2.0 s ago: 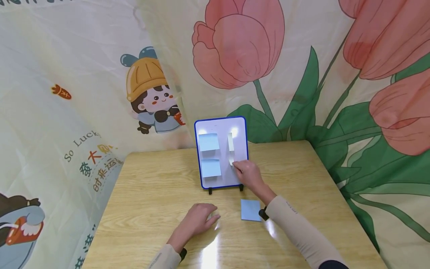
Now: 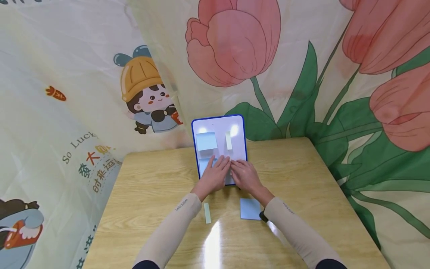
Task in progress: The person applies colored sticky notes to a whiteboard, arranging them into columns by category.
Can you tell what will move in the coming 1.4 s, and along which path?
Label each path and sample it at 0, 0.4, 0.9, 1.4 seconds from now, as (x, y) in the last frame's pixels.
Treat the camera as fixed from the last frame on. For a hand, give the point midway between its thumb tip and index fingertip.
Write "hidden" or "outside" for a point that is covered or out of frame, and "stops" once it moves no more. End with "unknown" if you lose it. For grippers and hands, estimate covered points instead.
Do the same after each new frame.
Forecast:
right hand: (229, 168) (230, 167) (230, 170) (231, 179)

